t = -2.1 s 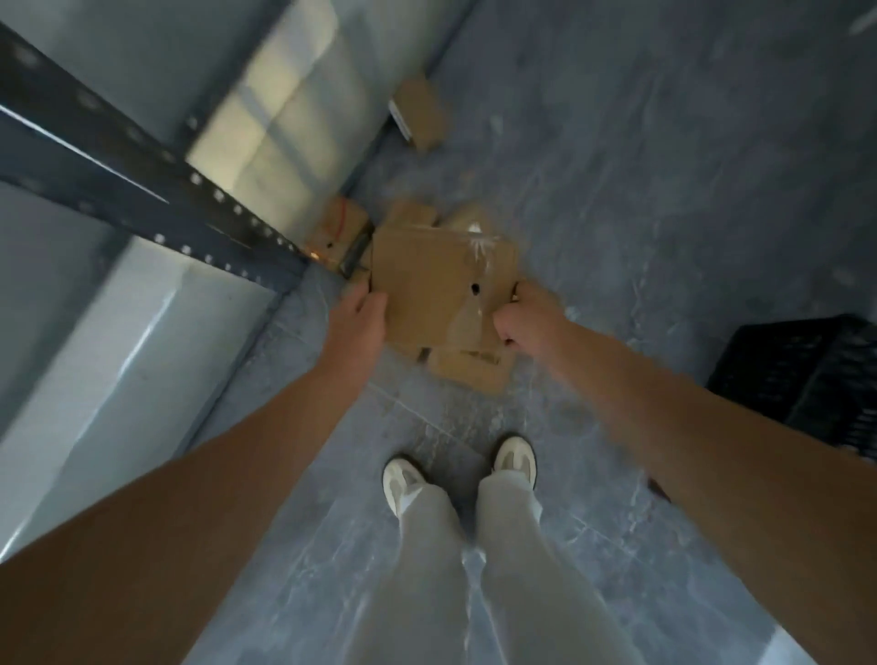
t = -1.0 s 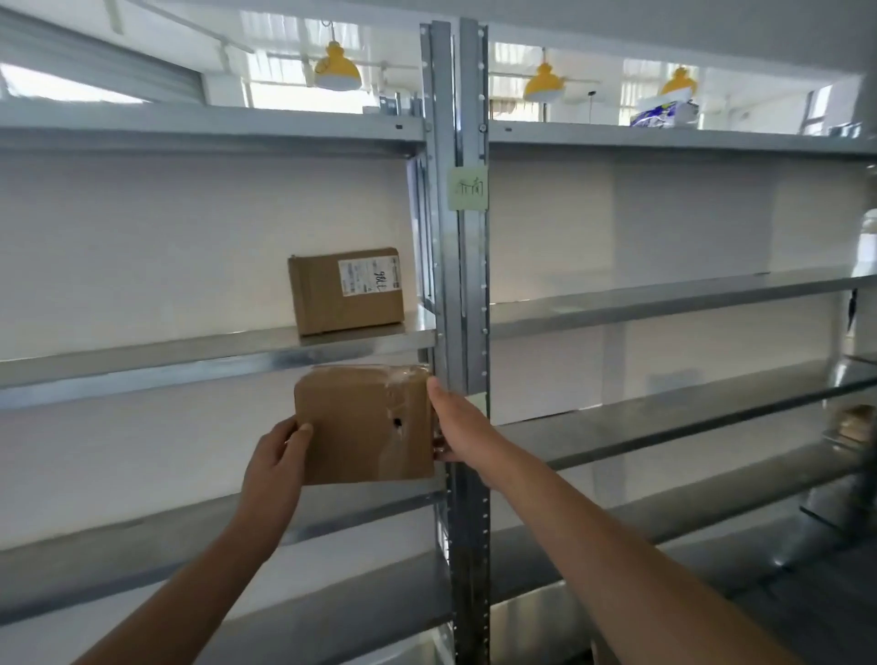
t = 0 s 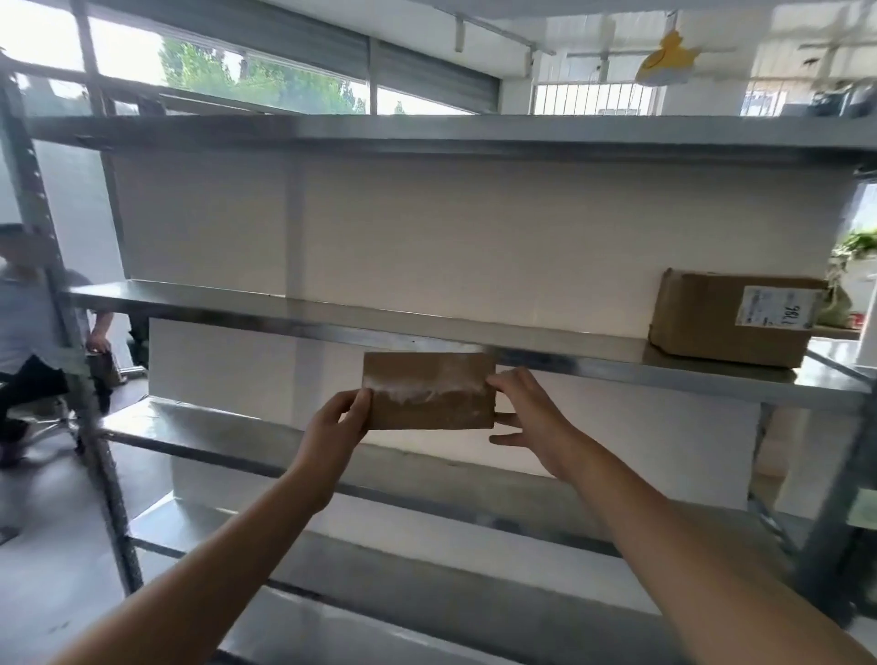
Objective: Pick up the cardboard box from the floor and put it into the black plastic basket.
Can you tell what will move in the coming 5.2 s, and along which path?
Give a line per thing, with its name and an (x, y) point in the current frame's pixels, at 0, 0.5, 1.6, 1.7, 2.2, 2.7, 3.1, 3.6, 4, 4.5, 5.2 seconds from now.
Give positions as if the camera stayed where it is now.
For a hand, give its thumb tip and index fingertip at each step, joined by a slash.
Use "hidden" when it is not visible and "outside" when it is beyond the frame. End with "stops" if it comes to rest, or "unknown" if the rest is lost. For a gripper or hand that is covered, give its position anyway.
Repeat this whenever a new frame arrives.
cardboard box with label marked 16-3: (429, 391) (412, 389) (223, 408) (190, 409) (80, 479) outside outside outside (24, 651) outside outside
left hand: (363, 392)/(377, 397) (338, 423)/(354, 416) (168, 424)/(154, 429) (127, 422)/(119, 426) (9, 514)/(2, 504) outside outside outside outside outside outside
right hand: (487, 371)/(486, 381) (469, 377)/(470, 380) (269, 372)/(265, 376) (240, 373)/(232, 380) (137, 435)/(108, 453) (9, 477)/outside outside (29, 547)/(15, 538) (66, 628)/(64, 610) outside outside

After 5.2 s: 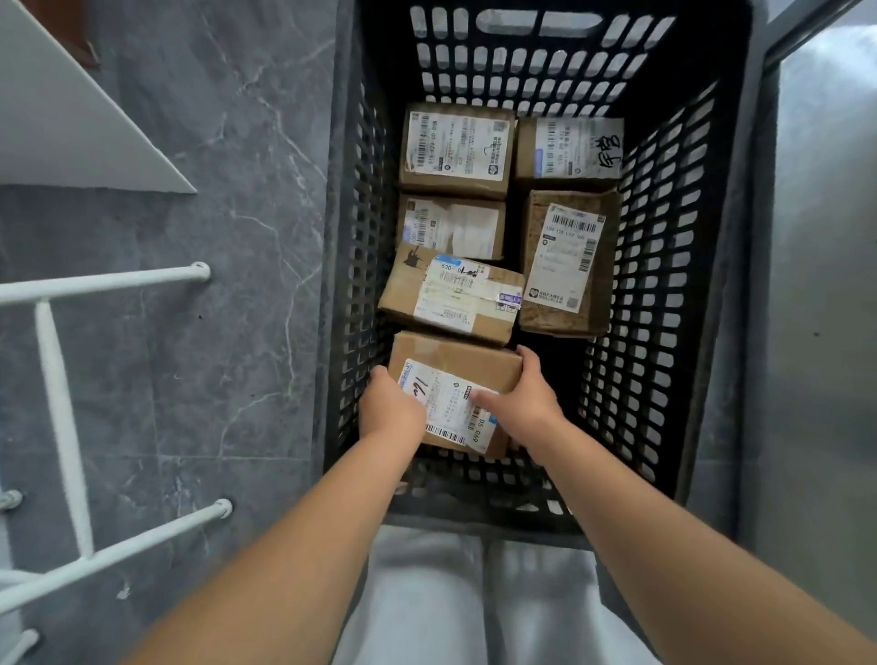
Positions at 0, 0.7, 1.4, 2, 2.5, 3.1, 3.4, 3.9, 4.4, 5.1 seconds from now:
left hand: (398, 396)/(395, 378) (425, 384)/(401, 349) unknown
right hand: (471, 392)/(519, 346) (502, 404)/(527, 351) unknown

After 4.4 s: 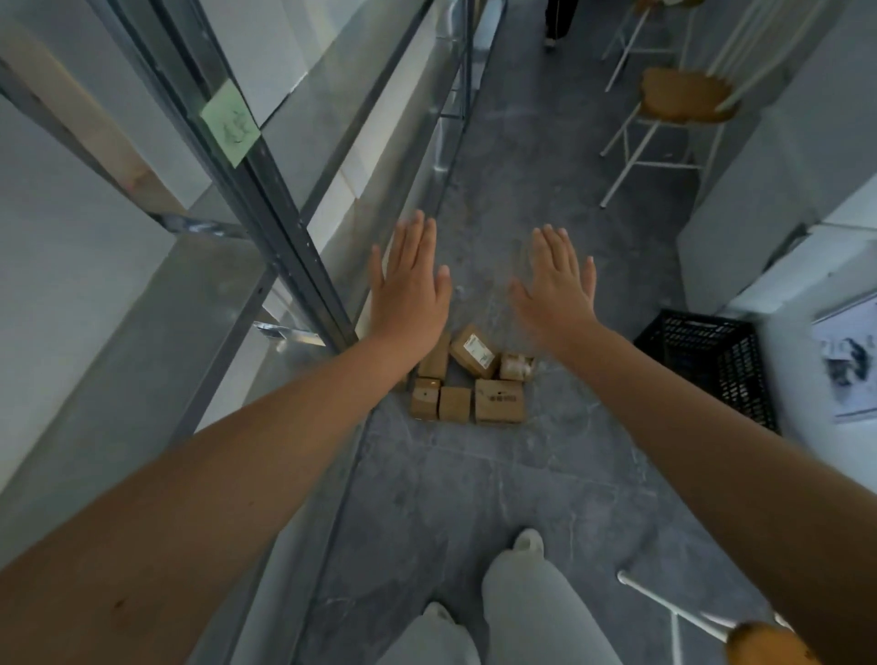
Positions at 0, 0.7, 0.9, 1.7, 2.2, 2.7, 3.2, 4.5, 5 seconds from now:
printed cardboard box with torn label: (499, 400) (499, 400) (499, 400) (499, 399) (500, 412) (488, 328) (397, 198) hidden hidden
left hand: (440, 265)/(427, 218) (473, 236)/(457, 219) (483, 283)/(467, 268) (479, 392)/(480, 386) (478, 397)/(478, 390) (458, 334)/(461, 321) (348, 215)/(357, 193) unknown
right hand: (517, 275)/(543, 227) (561, 243)/(576, 220) (556, 273)/(567, 252) (519, 398)/(527, 397) (515, 407)/(515, 407) (505, 298)/(497, 304) (423, 137)/(413, 157) unknown

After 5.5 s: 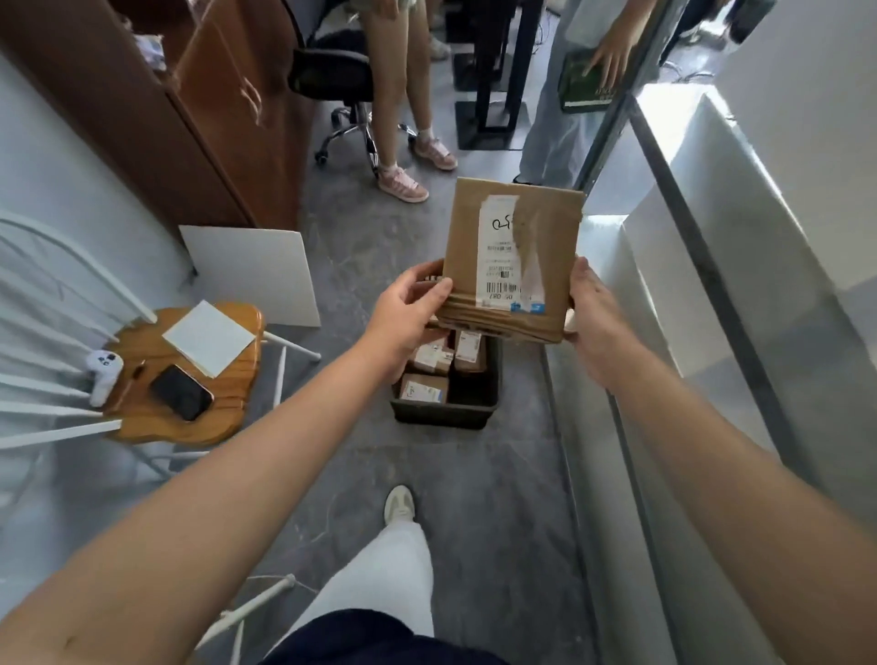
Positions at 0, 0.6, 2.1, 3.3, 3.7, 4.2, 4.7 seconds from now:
printed cardboard box with torn label: (511, 259) (472, 212) (441, 294) (437, 288) (437, 288) hidden hidden
left hand: (448, 283)/(446, 265) (424, 237)/(426, 222) (426, 308)/(416, 290) (440, 268)/(441, 251) (459, 97)/(456, 57) outside outside
right hand: (579, 256)/(556, 253) (521, 218)/(516, 210) (454, 304)/(462, 294) (448, 275)/(458, 265) (507, 89)/(523, 66) outside outside

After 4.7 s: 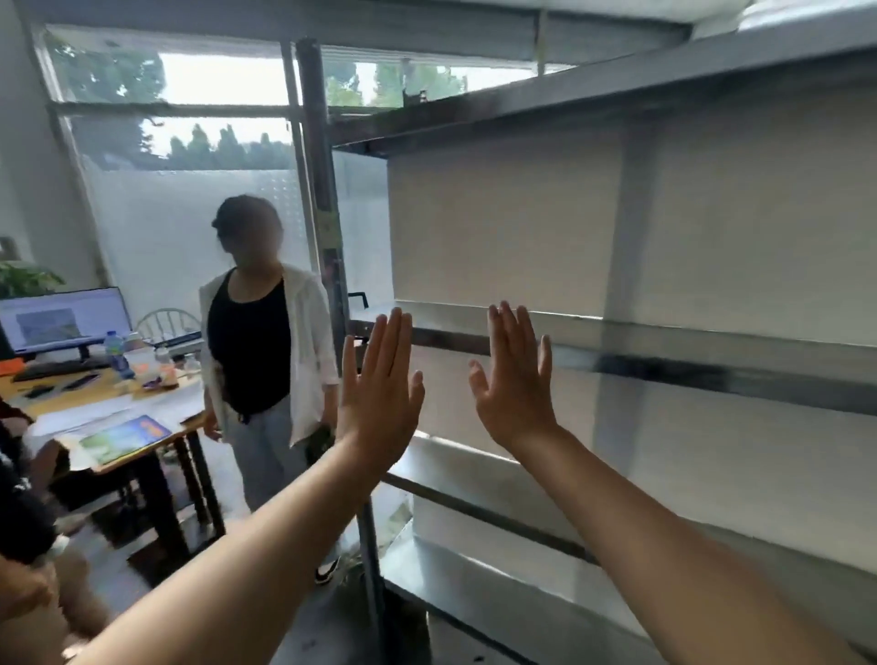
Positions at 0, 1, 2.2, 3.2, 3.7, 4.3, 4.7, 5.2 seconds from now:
left hand: (419, 369)/(398, 316) outside unknown

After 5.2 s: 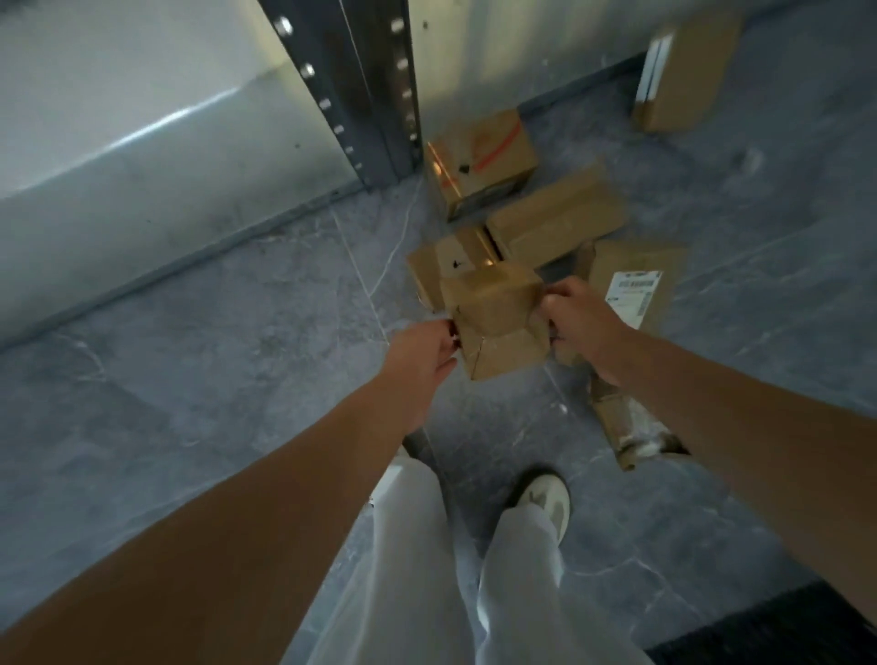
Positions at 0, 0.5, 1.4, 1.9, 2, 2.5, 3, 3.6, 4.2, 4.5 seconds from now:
small cardboard box with label marked 9500: (497, 319) hidden hidden hidden hidden hidden hidden hidden outside outside

